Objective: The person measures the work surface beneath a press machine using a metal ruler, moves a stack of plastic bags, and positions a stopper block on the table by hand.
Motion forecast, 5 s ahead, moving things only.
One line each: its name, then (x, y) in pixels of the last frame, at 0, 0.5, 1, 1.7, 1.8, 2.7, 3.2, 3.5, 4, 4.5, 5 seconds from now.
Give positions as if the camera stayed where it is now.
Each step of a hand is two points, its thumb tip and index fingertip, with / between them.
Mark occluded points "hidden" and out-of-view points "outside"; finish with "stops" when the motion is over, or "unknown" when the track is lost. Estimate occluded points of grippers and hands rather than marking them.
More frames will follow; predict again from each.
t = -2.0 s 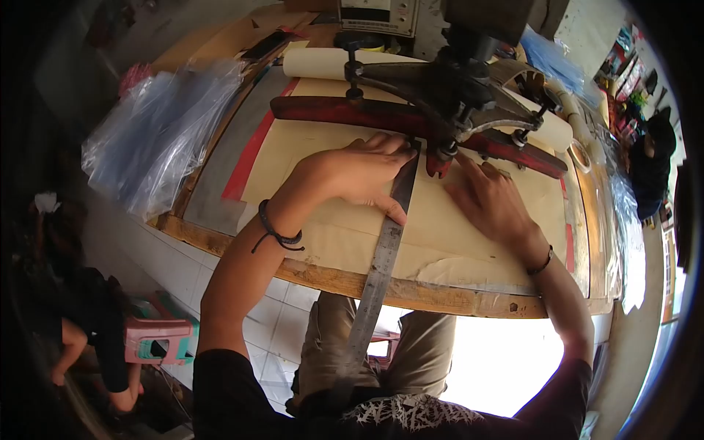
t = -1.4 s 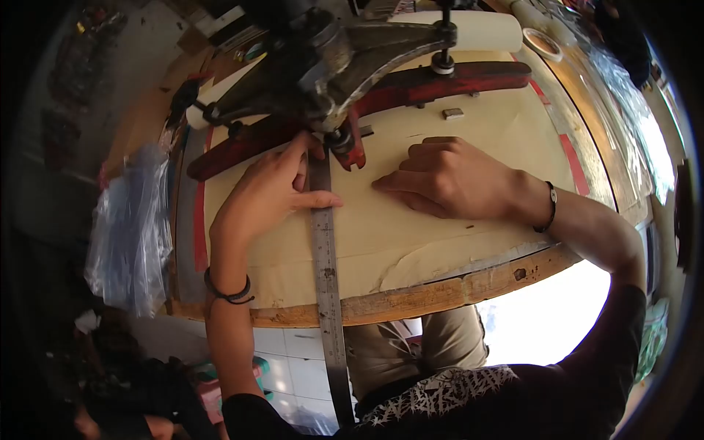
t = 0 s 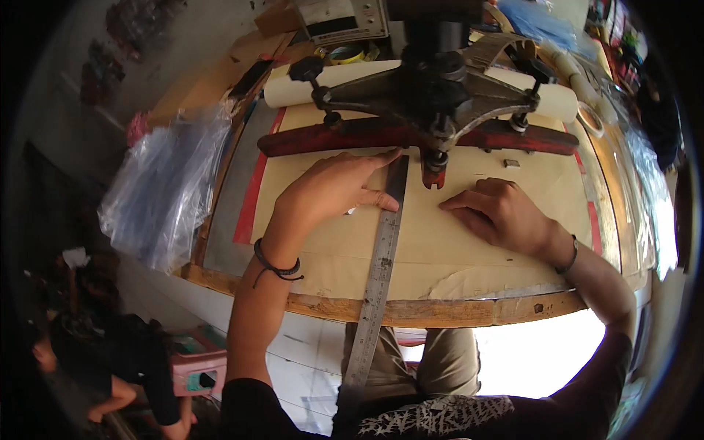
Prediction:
long metal ruler: (377, 280) (379, 279) (374, 281) (372, 302) (370, 307) (333, 299) (146, 390) (132, 396) (238, 329) (416, 312) (223, 238)
left hand: (397, 210)/(389, 155) (397, 202)/(387, 148) (399, 217)/(376, 155) (390, 240)/(386, 173) (398, 233)/(396, 178) (358, 120)/(371, 136) unknown
right hand: (463, 217)/(451, 208) (462, 216)/(450, 207) (464, 218)/(454, 210) (466, 221)/(452, 210) (465, 222)/(451, 210) (469, 220)/(458, 213) (345, 416)/(330, 365) (298, 435)/(309, 418) (311, 417)/(306, 391) (296, 376)/(290, 358) (359, 286)/(343, 266)

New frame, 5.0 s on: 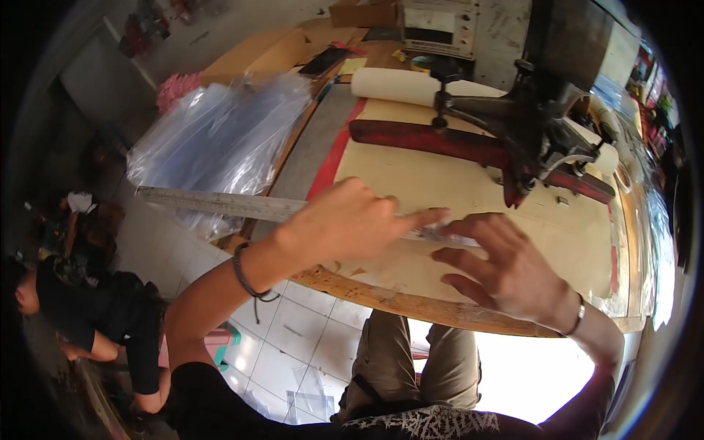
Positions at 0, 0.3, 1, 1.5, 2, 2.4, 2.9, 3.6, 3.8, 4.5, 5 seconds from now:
long metal ruler: (303, 212) (340, 175) (349, 154) (327, 151) (309, 147) (303, 145) (304, 141) (306, 144) (312, 148) (311, 147) (316, 96)
left hand: (390, 234)/(444, 207) (386, 208)/(420, 169) (382, 170)/(402, 152) (370, 169)/(374, 147) (366, 167)/(339, 147) (357, 161)/(341, 141) (335, 141)/(324, 139) (334, 158)/(329, 139) (351, 164)/(335, 142) (320, 147)/(308, 147) (354, 116)/(311, 93)
right hand: (455, 282)/(449, 261) (445, 260)/(439, 233) (448, 257)/(448, 237) (449, 258)/(446, 238) (448, 258)/(444, 238) (451, 258)/(447, 237) stops

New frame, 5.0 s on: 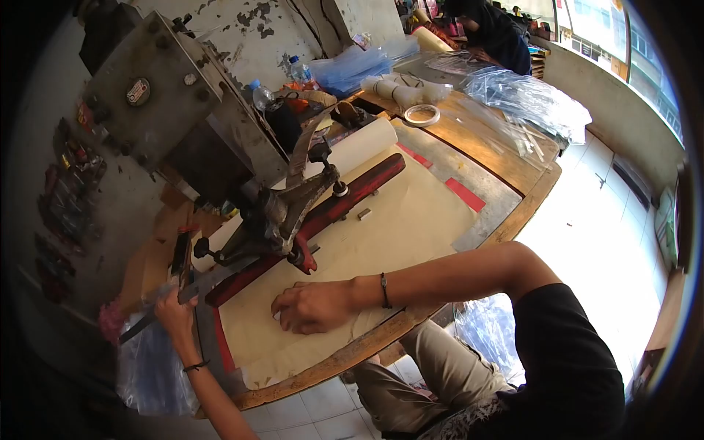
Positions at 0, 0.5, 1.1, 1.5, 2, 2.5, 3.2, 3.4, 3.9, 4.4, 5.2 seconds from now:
long metal ruler: (178, 297) (181, 288) (184, 287) (186, 286) (191, 282) (188, 277) (188, 266) (190, 263) (189, 265) stops
left hand: (201, 295)/(177, 294) (176, 288)/(173, 280) (179, 294)/(180, 283) (179, 292)/(177, 281) (196, 277)/(188, 268) (187, 294)/(173, 274) (183, 290)/(177, 272) (184, 289)/(179, 270) (177, 278)/(174, 268) (151, 408)/(165, 414) (162, 398)/(168, 397)

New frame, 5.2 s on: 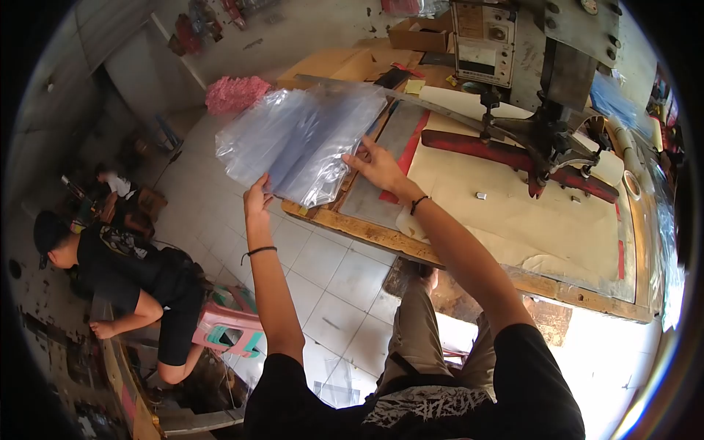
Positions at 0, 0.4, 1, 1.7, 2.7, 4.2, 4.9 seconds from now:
stack of clear plastic bags: (299, 141) (300, 141) (299, 141) (302, 138) (303, 139) (290, 159) (286, 170)
left hand: (264, 172)/(269, 175) (255, 166)/(264, 175) (250, 161)/(262, 175) (250, 159)/(259, 172) (246, 151)/(258, 163) (249, 183)/(254, 187) (249, 198)/(254, 202)
right hand: (343, 159)/(362, 137) (345, 153)/(365, 139) (348, 154)/(367, 141) (349, 154)/(366, 142) (349, 150)/(367, 138) (367, 134)/(375, 142) (399, 100)/(402, 90)

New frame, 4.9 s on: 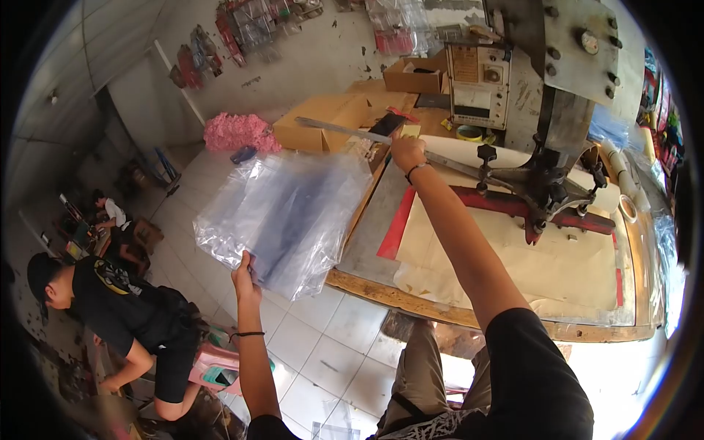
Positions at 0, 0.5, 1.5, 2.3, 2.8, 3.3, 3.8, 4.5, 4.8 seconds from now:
long metal ruler: (398, 143) (398, 164) (390, 191) (398, 189) (408, 193) stops
left hand: (246, 249)/(252, 252) (245, 252)/(251, 254) (240, 241)/(246, 239) (415, 199)/(414, 191) (413, 198)/(408, 189) (420, 202)/(407, 193) (415, 201)/(405, 189) (418, 204)/(406, 194) (420, 202)/(402, 194)
right hand: (395, 149)/(398, 138) (386, 169)/(386, 166) (430, 270)/(423, 253) (479, 281)/(475, 273) (477, 277)/(474, 268) (481, 276)/(478, 269) (482, 272)/(480, 266) (486, 260)/(487, 247) (484, 262)/(486, 247)

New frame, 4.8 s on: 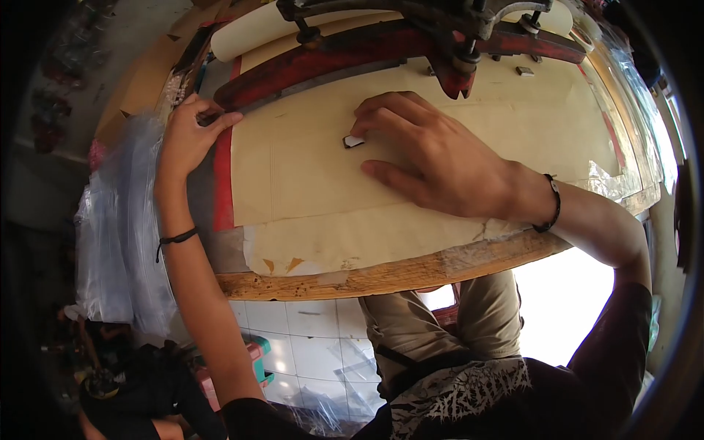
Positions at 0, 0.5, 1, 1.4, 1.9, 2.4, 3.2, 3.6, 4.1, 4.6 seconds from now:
long metal ruler: (218, 115) (218, 115) (215, 116) (215, 115) (210, 115) (211, 119) (202, 111) (209, 115) (205, 108) (213, 113)
left hand: (239, 115)/(215, 121) (233, 118)/(224, 107) (223, 125)/(209, 103) (220, 109)/(210, 94) (226, 109)/(222, 104) (226, 113)/(221, 115) (225, 97)/(212, 90) (221, 96)/(206, 114) (220, 86)/(198, 105) (223, 94)/(199, 108)
right hand: (376, 165)/(368, 136) (377, 167)/(367, 137) (370, 151)/(374, 101) (356, 151)/(367, 91) (360, 145)/(367, 92) (356, 149)/(364, 93) (351, 148)/(362, 84) (355, 148)/(363, 90) (347, 152)/(361, 88) (355, 154)/(364, 89)

